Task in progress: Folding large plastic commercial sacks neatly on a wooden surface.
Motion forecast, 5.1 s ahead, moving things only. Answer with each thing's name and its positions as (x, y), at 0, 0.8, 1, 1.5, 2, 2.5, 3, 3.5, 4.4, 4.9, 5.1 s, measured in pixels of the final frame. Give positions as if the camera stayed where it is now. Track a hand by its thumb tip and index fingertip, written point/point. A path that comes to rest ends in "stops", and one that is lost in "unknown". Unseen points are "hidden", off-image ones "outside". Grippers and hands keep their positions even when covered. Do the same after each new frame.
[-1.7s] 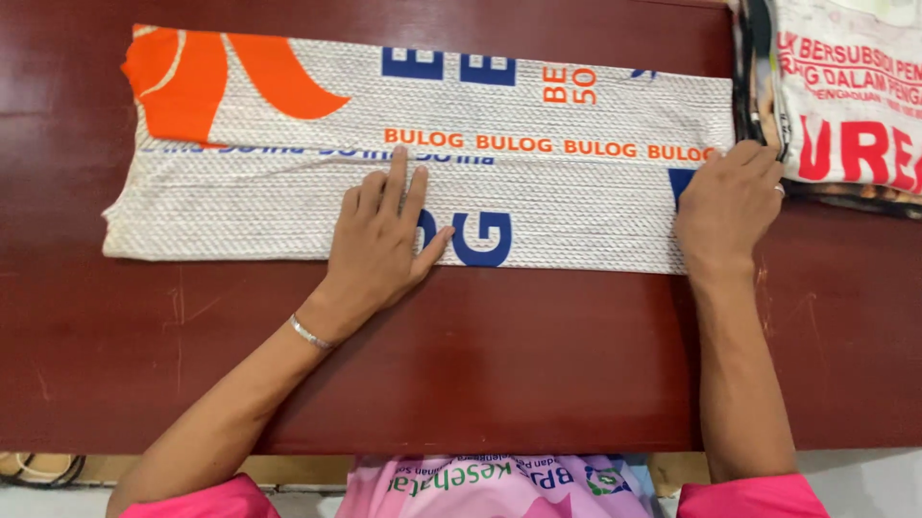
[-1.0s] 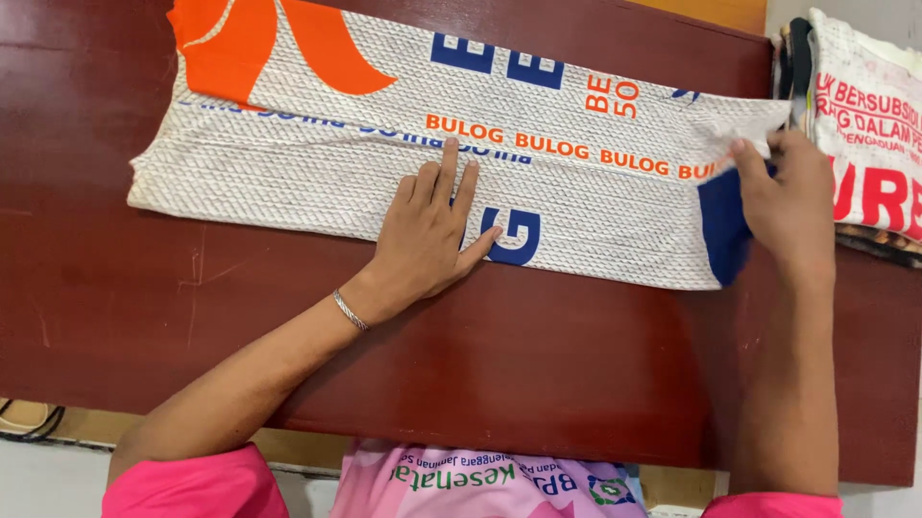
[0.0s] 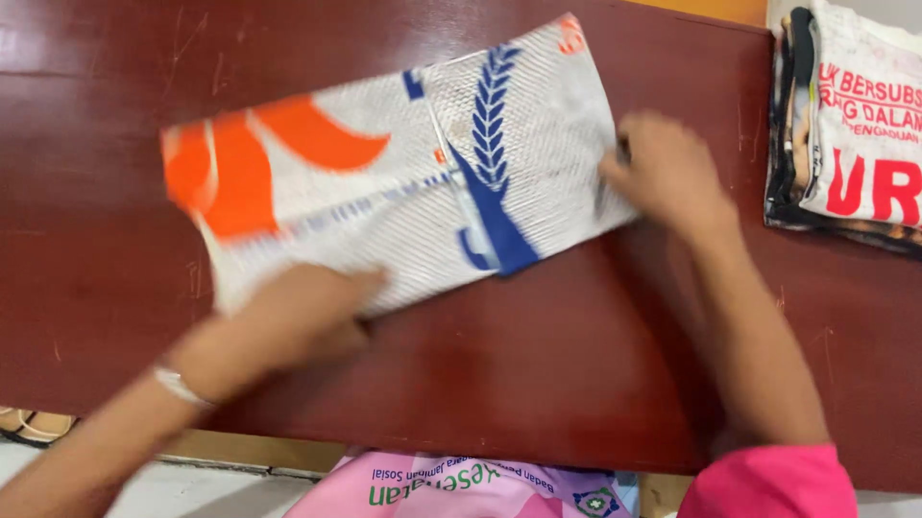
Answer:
white sack-patterned fabric with orange and blue BULOG print: (403, 180) (515, 223) stops
left hand: (349, 331)/(383, 274) (430, 160)/(424, 124) (418, 177)/(435, 152) (416, 166)/(419, 154) (441, 0)/(417, 7) outside (517, 75)/(509, 13) (519, 87)/(527, 33) (511, 164)/(509, 76) (514, 184)/(507, 163) (507, 187)/(513, 173)
right hand: (608, 156)/(626, 147) (628, 184)/(616, 154) (623, 177)/(613, 158) (617, 181)/(614, 172) (612, 41)/(623, 13) (618, 19)/(620, 17) (524, 67)/(530, 21) (562, 58)/(575, 4) (518, 79)/(520, 26) (520, 81)/(523, 30) (531, 142)/(526, 105)

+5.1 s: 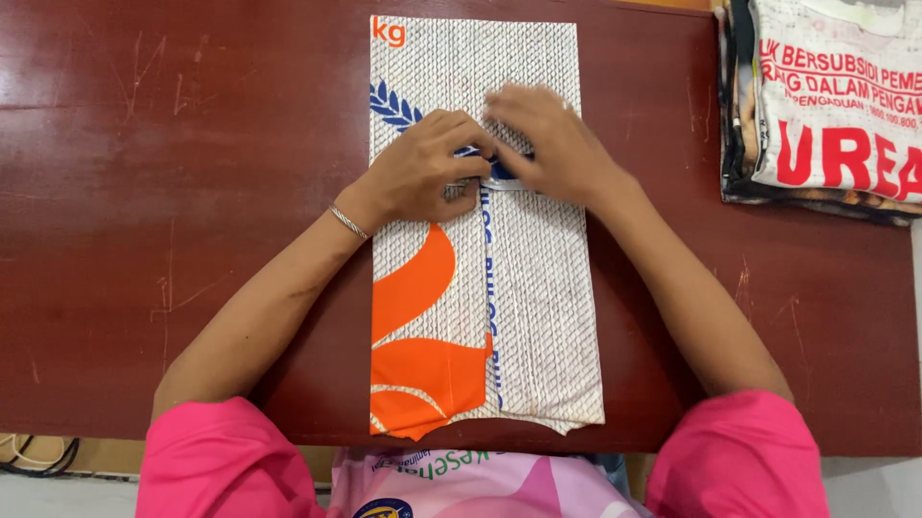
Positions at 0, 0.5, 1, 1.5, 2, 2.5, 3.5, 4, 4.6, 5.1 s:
left hand: (476, 190)/(480, 175) (472, 194)/(479, 183) (476, 196)/(482, 184) (489, 180)/(488, 160) (492, 183)/(489, 162) (494, 178)/(487, 159) (483, 189)/(471, 184) (478, 191)/(482, 172) (480, 176)/(480, 163) (483, 180)/(480, 168)
right hand: (496, 143)/(488, 107) (501, 184)/(512, 167) (502, 182)/(508, 166) (513, 180)/(513, 163) (510, 171)/(516, 162) (515, 171)/(514, 156) (568, 167)/(569, 153) (552, 181)/(554, 167) (539, 174)/(554, 177) (534, 168)/(554, 178)

